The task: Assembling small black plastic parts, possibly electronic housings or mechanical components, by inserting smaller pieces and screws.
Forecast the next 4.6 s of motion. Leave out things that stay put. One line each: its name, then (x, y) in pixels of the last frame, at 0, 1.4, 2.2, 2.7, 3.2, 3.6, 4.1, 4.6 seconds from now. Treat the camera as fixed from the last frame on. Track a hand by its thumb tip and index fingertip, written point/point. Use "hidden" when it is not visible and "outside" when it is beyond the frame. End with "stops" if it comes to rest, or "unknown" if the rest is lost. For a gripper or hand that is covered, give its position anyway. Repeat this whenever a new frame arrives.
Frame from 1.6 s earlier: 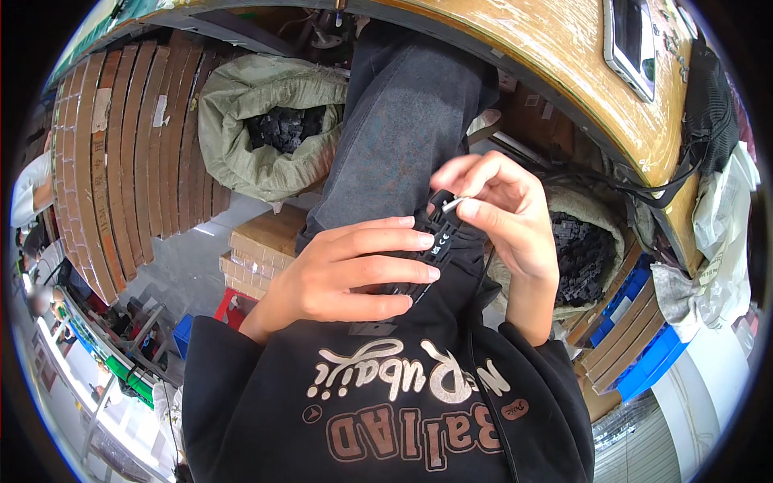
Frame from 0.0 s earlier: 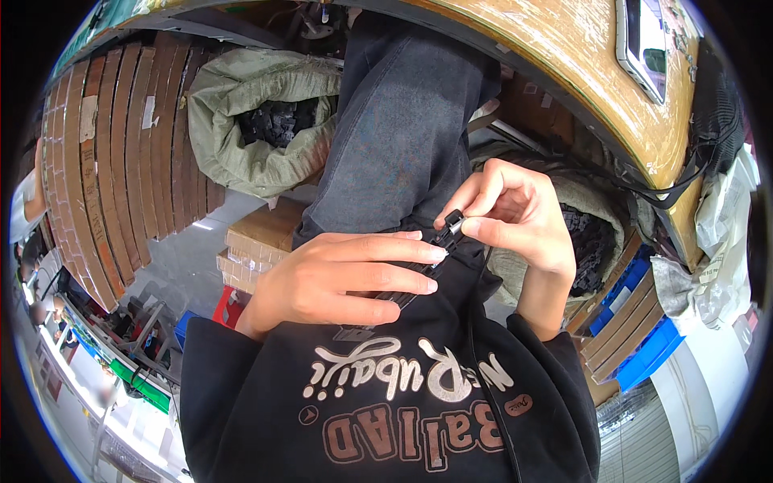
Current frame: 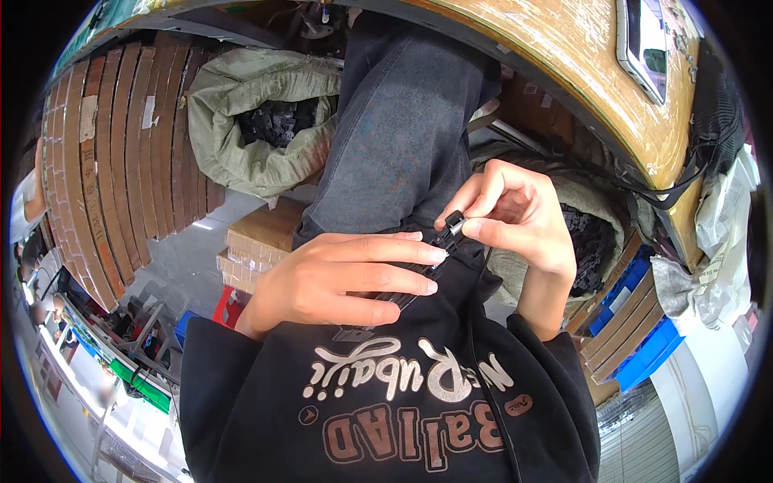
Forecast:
black plastic chassis: (411, 270) (374, 199) (360, 123) (359, 121) (351, 113) (365, 121) (585, 234) hidden
small metal pin: (457, 226) (396, 119) (341, 21) (341, 20) (334, 11) hidden hidden hidden
left hand: (394, 317)/(389, 308) (386, 165)/(388, 131) (357, 70)/(335, 46) (356, 69)/(334, 45) (351, 57)/(329, 34) (368, 75)/(349, 48) (398, 155)/(398, 131) (489, 252)/(500, 235)
right hand: (466, 226)/(483, 221) (419, 141)/(427, 111) (387, 172)/(382, 129) (383, 173)/(378, 129) (379, 162)/(377, 119) (392, 169)/(390, 131) (573, 250)/(574, 242) (613, 262)/(621, 260)

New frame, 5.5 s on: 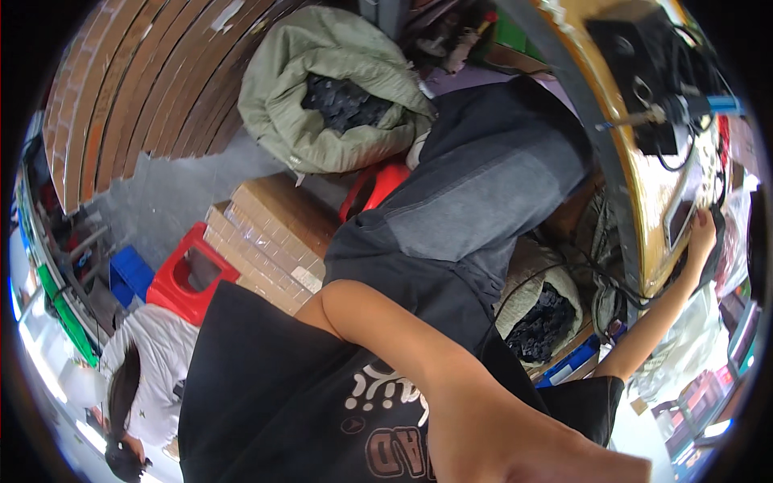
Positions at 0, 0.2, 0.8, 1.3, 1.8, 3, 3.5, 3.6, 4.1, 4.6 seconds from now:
black plastic chassis: hidden hidden hidden (342, 103) (430, 145) (526, 258) (526, 273) (528, 275) (529, 283) (509, 287)
small metal pin: hidden hidden hidden hidden hidden (573, 278) (577, 283) (580, 283) (581, 278) (552, 278)
right hand: (698, 216)/(699, 208) (698, 223)/(699, 216) (694, 234)/(696, 227) (694, 234)/(697, 231) (678, 274)/(682, 272) (569, 284)/(580, 281) (574, 285)/(586, 284) (576, 286)/(588, 285) (578, 282)/(592, 282) (553, 282)/(569, 273)

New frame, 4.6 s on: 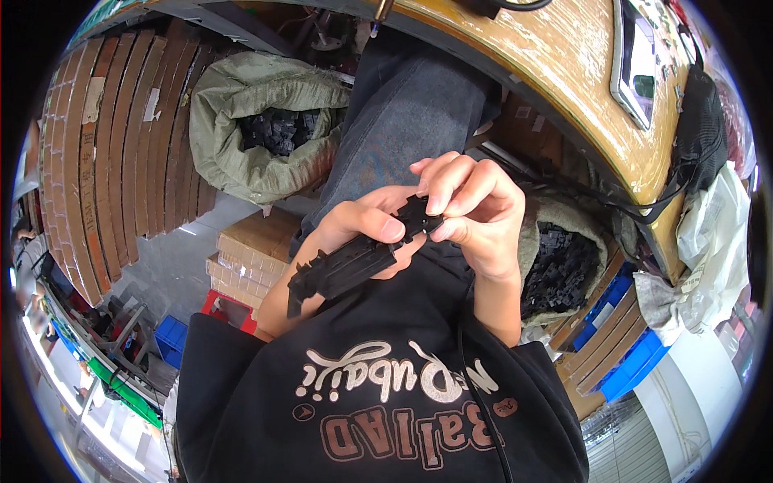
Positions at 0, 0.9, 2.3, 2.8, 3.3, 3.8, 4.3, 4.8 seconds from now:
black plastic chassis: (360, 257) (392, 130) (387, 117) (385, 118) (529, 177) (567, 293) hidden hidden
small metal pin: (426, 228) (382, 37) (374, 26) (370, 24) hidden hidden hidden hidden
left hand: (384, 225)/(441, 221) (406, 74)/(381, 54) (397, 61)/(375, 47) (395, 61)/(376, 46) (370, 118)/(373, 106) (322, 128)/(323, 122) (277, 143)/(279, 141) (306, 153)/(298, 142)
right hand: (429, 233)/(454, 215) (403, 196)/(405, 169) (396, 184)/(399, 157) (393, 184)/(397, 156) (507, 211)/(514, 208) (555, 285)/(557, 296) (634, 252)/(646, 249) (677, 86)/(676, 77)

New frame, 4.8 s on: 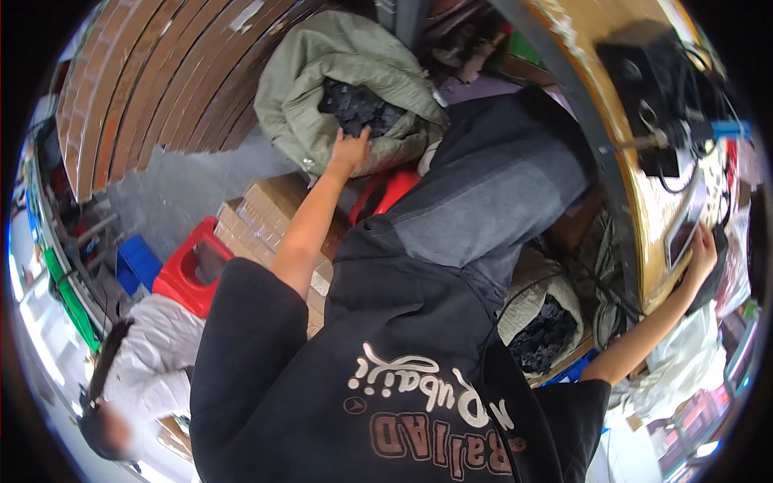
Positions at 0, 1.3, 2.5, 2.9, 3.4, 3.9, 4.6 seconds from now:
black plastic chassis: hidden hidden (511, 257) (511, 255) (528, 271) (542, 280) (542, 294)
small metal pin: hidden hidden (567, 262) (571, 258) (585, 264) (588, 268) (574, 281)
left hand: (369, 146)/(364, 131) (331, 120)/(326, 122) (531, 241)/(538, 241) (525, 267)/(531, 245) (541, 284)/(540, 256) (546, 299)/(549, 263) (541, 309)/(552, 274)
right hand: (697, 229)/(699, 222) (701, 252)/(703, 249) (565, 269)/(576, 260) (568, 261)/(575, 250) (583, 265)/(587, 260) (584, 272)/(594, 263) (578, 283)/(582, 275)

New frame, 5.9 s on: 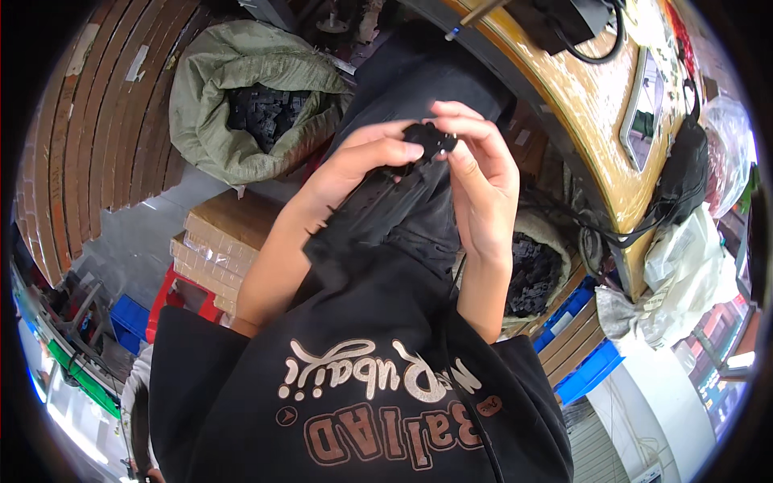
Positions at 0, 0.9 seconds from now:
black plastic chassis: (380, 199) (424, 128)
small metal pin: (449, 140) (451, 36)
left hand: (410, 143)/(433, 148) (427, 74)/(429, 67)

